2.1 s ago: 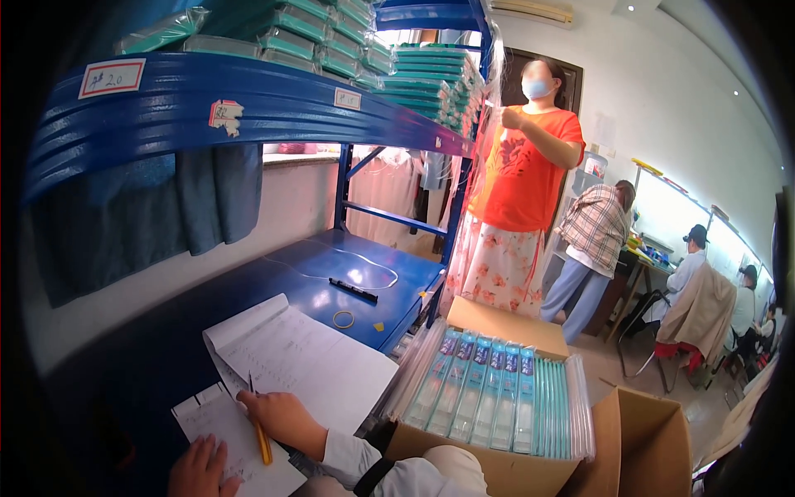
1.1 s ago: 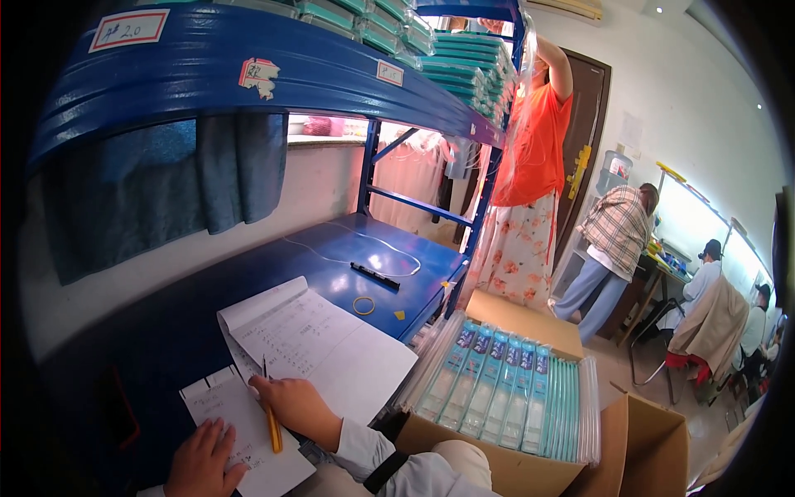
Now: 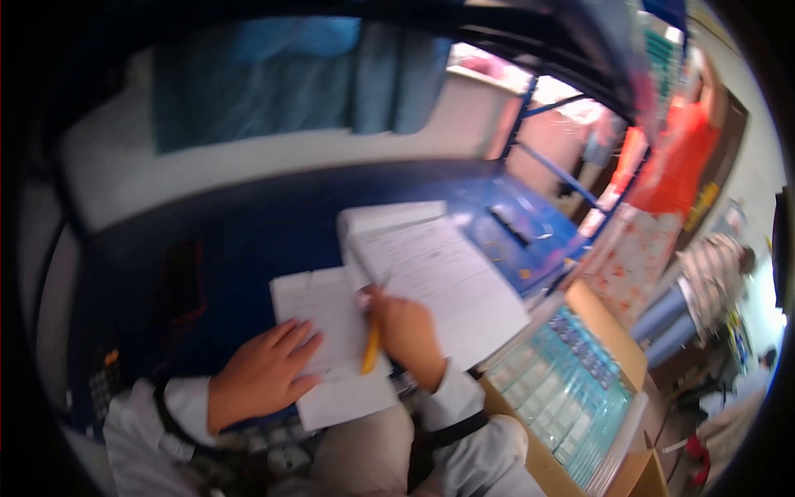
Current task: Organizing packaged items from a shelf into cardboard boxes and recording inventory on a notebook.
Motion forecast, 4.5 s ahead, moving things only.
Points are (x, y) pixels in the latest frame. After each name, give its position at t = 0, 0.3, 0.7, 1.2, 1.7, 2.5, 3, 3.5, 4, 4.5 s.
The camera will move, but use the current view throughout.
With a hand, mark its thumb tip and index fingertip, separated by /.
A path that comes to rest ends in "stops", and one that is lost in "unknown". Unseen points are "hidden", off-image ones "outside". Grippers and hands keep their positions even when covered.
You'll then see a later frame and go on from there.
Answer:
yellow pen: (374, 338) (377, 335) (378, 333) (380, 333) (380, 333) (380, 333) (378, 335) (377, 333) (359, 338) (351, 337)
left hand: (314, 382)/(313, 340) (311, 381)/(307, 341) (290, 361)/(294, 349) (293, 362)/(294, 351) (293, 361)/(293, 352) (292, 359)/(297, 336) (292, 361)/(294, 339) (291, 359)/(291, 342) (280, 366)/(289, 339) (285, 363)/(294, 337)

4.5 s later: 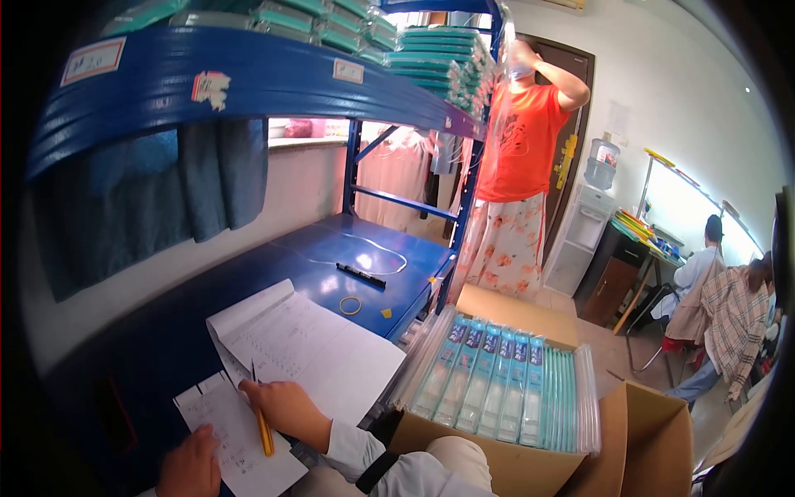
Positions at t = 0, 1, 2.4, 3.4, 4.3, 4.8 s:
yellow pen: (262, 422) (258, 420) (259, 422) (261, 421) (289, 404) (261, 382)
right hand: (257, 400)/(250, 390) (252, 399)/(246, 387) (254, 400)/(245, 386) (256, 400)/(251, 389) (242, 388)/(244, 376) (227, 408)/(247, 414)

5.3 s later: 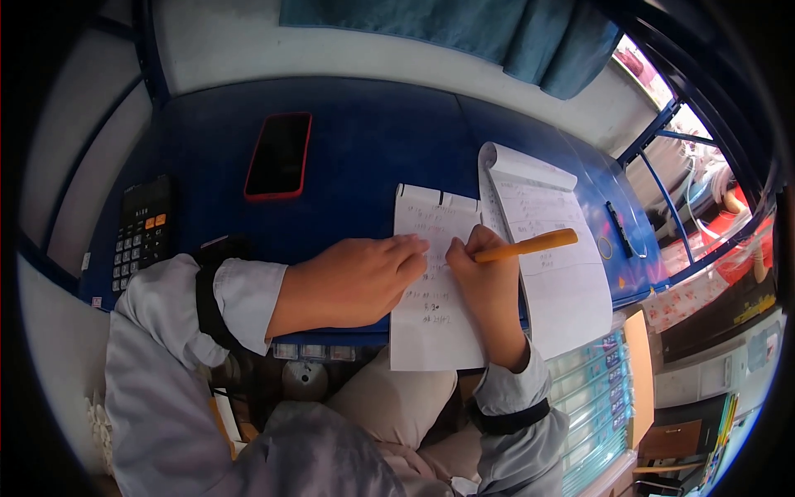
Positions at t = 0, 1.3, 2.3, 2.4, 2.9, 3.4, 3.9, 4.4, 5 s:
yellow pen: (515, 250) (476, 243) (511, 254) (513, 254) (521, 254) (514, 260) (507, 264) (507, 264) (512, 260)
left hand: (399, 280)/(407, 263) (381, 273)/(401, 253) (398, 280)/(407, 261) stops
right hand: (453, 245)/(471, 263) (439, 223)/(446, 242) (447, 258)/(469, 277) (449, 257)/(471, 276) (467, 254)/(485, 275) (449, 267)/(474, 285) (447, 275)/(474, 289) (444, 277)/(472, 291) (452, 276)/(480, 289)

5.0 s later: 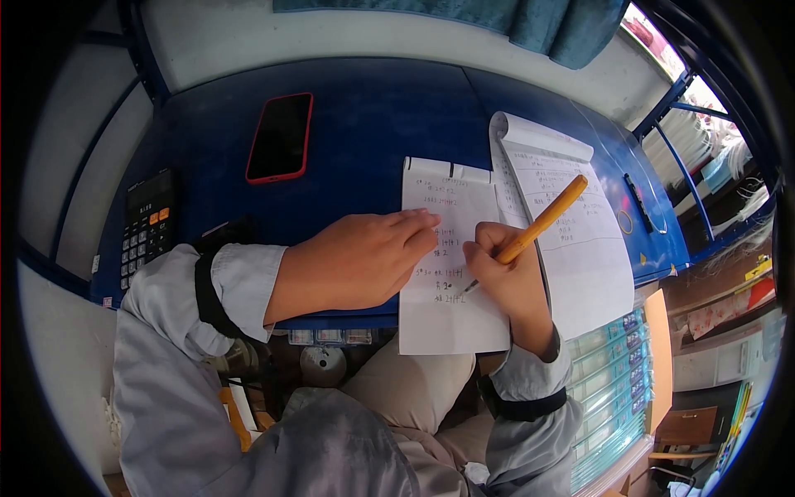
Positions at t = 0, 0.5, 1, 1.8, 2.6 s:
yellow pen: (528, 235) (530, 230) (534, 231) (557, 241) (498, 253)
white paper slip with handwritten notes: (451, 256) (451, 256) (451, 256) (454, 257) (424, 211)
left hand: (408, 258)/(419, 239) (408, 258)/(419, 240) (408, 257)/(419, 240) (426, 277)/(443, 257) (387, 309)/(428, 294)
right hand: (464, 253)/(495, 266) (471, 251)/(501, 264) (477, 245)/(507, 260) (503, 203)/(497, 236) (500, 239)/(501, 220)

